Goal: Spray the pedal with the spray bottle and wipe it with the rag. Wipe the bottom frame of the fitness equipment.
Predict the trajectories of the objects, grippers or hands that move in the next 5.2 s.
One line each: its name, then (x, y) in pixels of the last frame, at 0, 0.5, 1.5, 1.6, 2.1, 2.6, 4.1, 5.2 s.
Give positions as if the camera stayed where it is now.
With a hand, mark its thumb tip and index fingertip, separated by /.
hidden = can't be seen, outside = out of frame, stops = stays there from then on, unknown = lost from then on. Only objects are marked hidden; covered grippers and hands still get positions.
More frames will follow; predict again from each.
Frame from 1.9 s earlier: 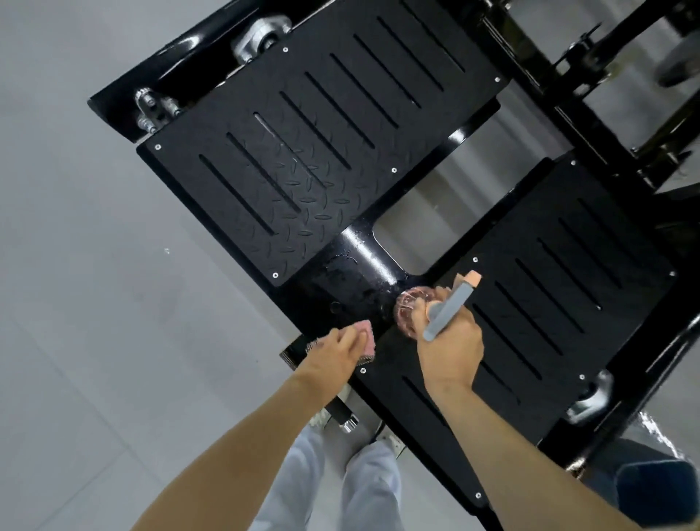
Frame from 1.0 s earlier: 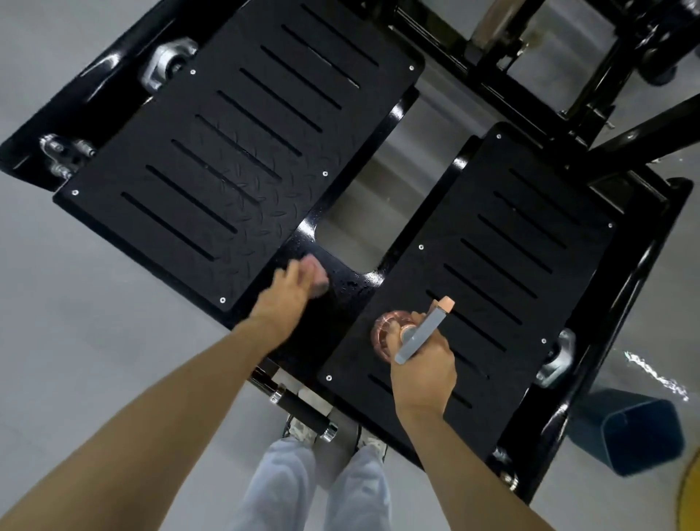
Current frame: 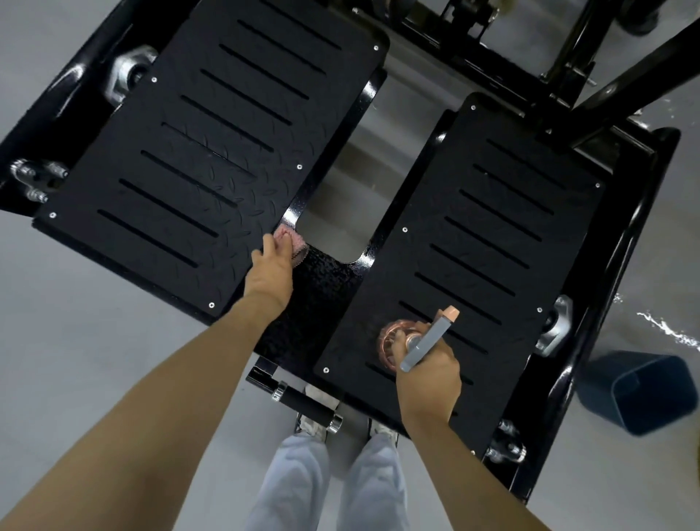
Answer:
pink spray bottle with gray trigger head: (405, 344) (420, 369) outside outside outside outside outside (698, 269)
pink rag with gray mesh edge: (291, 243) (337, 340) (603, 492) (644, 509) outside hidden outside outside
left hand: (275, 279)/(282, 234) (318, 348)/(332, 326) (606, 511)/(628, 502) (648, 527)/(678, 520) outside outside outside outside
right hand: (401, 337)/(408, 354) (424, 360)/(430, 379) outside/(658, 496) outside/(684, 505) outside outside outside outside

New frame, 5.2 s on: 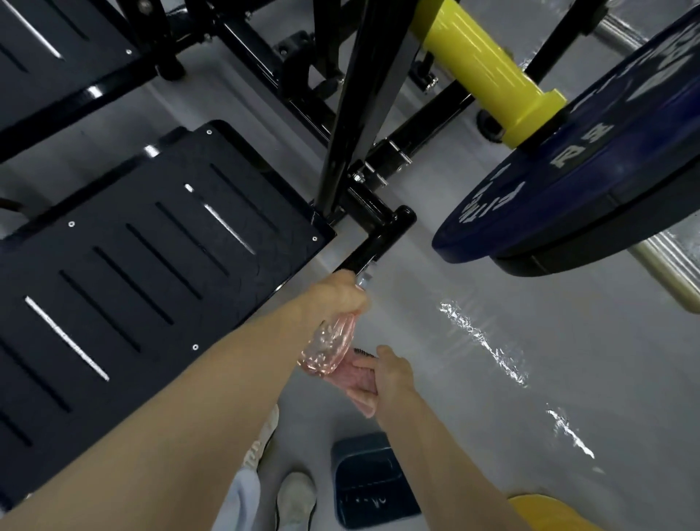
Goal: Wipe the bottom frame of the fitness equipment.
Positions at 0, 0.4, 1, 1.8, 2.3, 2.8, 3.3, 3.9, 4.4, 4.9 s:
pink spray bottle with gray trigger head: (331, 337) (254, 453) outside outside outside outside outside outside outside hidden
pink rag with gray mesh edge: (354, 376) (324, 436) outside outside outside outside (230, 496) (250, 363) (278, 322) (342, 244)
left hand: (360, 313)/(361, 298) (284, 407)/(280, 403) outside outside outside outside (219, 489)/(239, 497) (249, 367)/(249, 361) (280, 310)/(280, 307) (340, 242)/(341, 243)
right hand: (372, 354)/(354, 364) (345, 420)/(335, 425) outside outside outside outside (230, 499)/(237, 481) (279, 422)/(264, 396) (325, 335)/(318, 321) (367, 267)/(389, 254)

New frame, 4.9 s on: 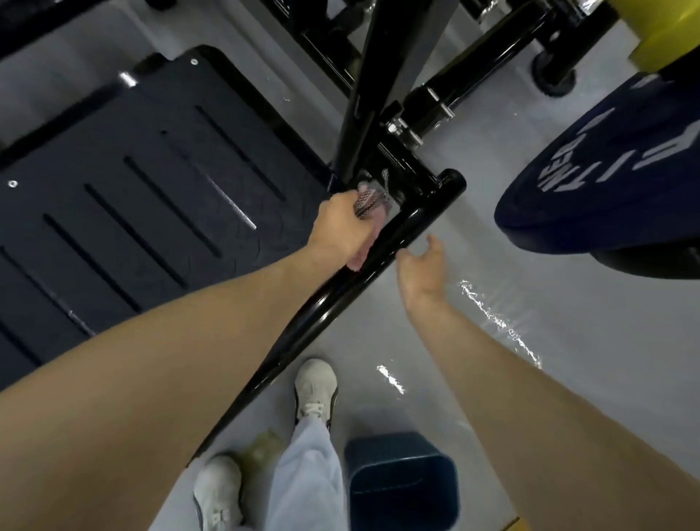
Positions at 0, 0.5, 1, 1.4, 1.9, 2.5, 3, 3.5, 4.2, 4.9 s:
pink rag with gray mesh edge: (369, 219) (445, 188) (445, 180) (441, 157) (438, 237) (428, 219) (369, 152) (417, 200) (481, 207) (430, 227)
left hand: (366, 216)/(367, 217) (423, 189)/(440, 172) (426, 196)/(443, 174) (427, 182)/(449, 154) (421, 223)/(434, 226) (397, 224)/(421, 222) (364, 162)/(355, 157) (392, 199)/(405, 193) (466, 205)/(478, 197) (414, 245)/(433, 223)
right hand: (400, 250)/(428, 234) (417, 218)/(449, 215) (422, 221)/(440, 221) (431, 246)/(428, 229) (428, 256)/(421, 245) (439, 255)/(441, 244) (437, 214)/(435, 220) (446, 232)/(438, 241) (456, 244)/(436, 253) (448, 252)/(422, 262)

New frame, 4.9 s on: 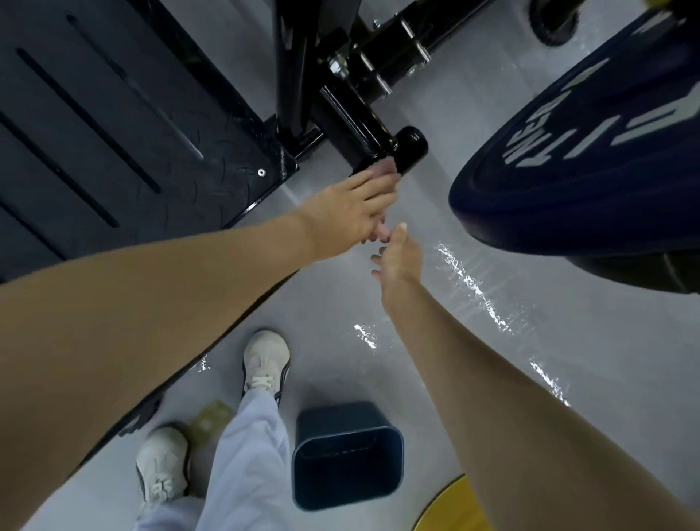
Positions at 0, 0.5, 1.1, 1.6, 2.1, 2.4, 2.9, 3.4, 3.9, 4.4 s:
pink rag with gray mesh edge: (382, 197) (316, 255) hidden hidden (348, 233) (181, 371) (160, 396) (95, 408) outside outside
left hand: (362, 218)/(385, 192) (275, 276)/(321, 246) (153, 425)/(180, 400) (230, 354)/(243, 332) (321, 257)/(352, 234) (147, 417)/(197, 369) (120, 433)/(148, 390) (75, 460)/(71, 405) outside outside
right hand: (400, 227)/(369, 239) (356, 235)/(333, 248) (285, 325)/(255, 327) (338, 316)/(310, 317) (372, 297)/(342, 298) (316, 288)/(335, 287) (178, 359)/(201, 321) (170, 448)/(134, 386) (136, 469)/(90, 414) (98, 501)/(50, 443)

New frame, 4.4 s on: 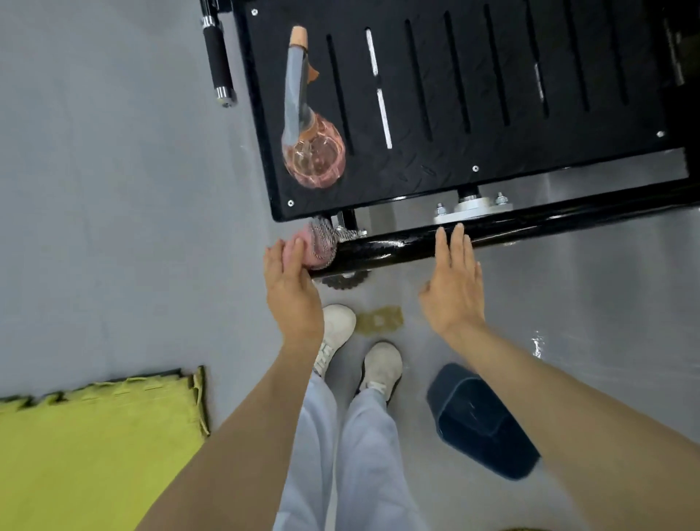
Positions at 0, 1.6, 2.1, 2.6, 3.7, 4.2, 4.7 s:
pink spray bottle with gray trigger head: (311, 145) (311, 145) (311, 145) (311, 145) (311, 145) (321, 148) outside
pink rag with gray mesh edge: (314, 244) hidden (457, 263) (586, 238) (473, 240) (435, 245) (519, 93)
right hand: (435, 283)/(449, 224) (474, 273)/(473, 221) (540, 284)/(544, 267) (566, 300)/(572, 291) (483, 242)/(481, 233) (459, 245)/(435, 216) outside/(524, 45)

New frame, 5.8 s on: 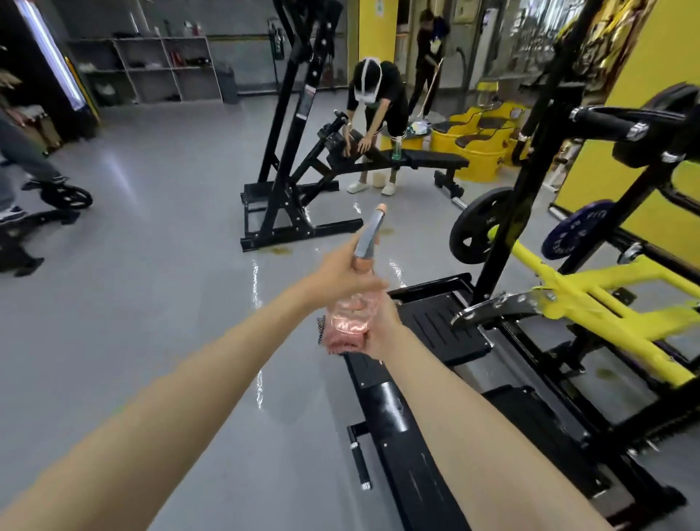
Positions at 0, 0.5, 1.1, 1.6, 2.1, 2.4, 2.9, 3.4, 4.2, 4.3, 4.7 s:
pink spray bottle with gray trigger head: (353, 301) (333, 267) (309, 222) (358, 230) (386, 232) (400, 239) (415, 259) (436, 282) (397, 276) (390, 276) (355, 280)
pink rag with gray mesh edge: (342, 339) (331, 303) (313, 246) (356, 239) (393, 244) (401, 258) (396, 270) (392, 279) (378, 274) (373, 274) (345, 283)
left hand: (386, 283)/(386, 230) (344, 240)/(350, 219) (319, 201)/(328, 189) (366, 209)/(375, 205) (400, 213)/(408, 215) (413, 222)/(419, 223) (429, 249)/(434, 248) (446, 271)/(449, 272) (413, 271)/(415, 272) (407, 271)/(409, 272) (371, 278)/(372, 281)
right hand: (364, 281)/(339, 293) (340, 250)/(321, 270) (313, 232)/(316, 238) (360, 234)/(362, 232) (401, 241)/(408, 246) (409, 256)/(410, 259) (410, 268)/(408, 276) (405, 283)/(412, 293) (391, 278)/(397, 290) (386, 277)/(392, 289) (357, 286)/(357, 295)

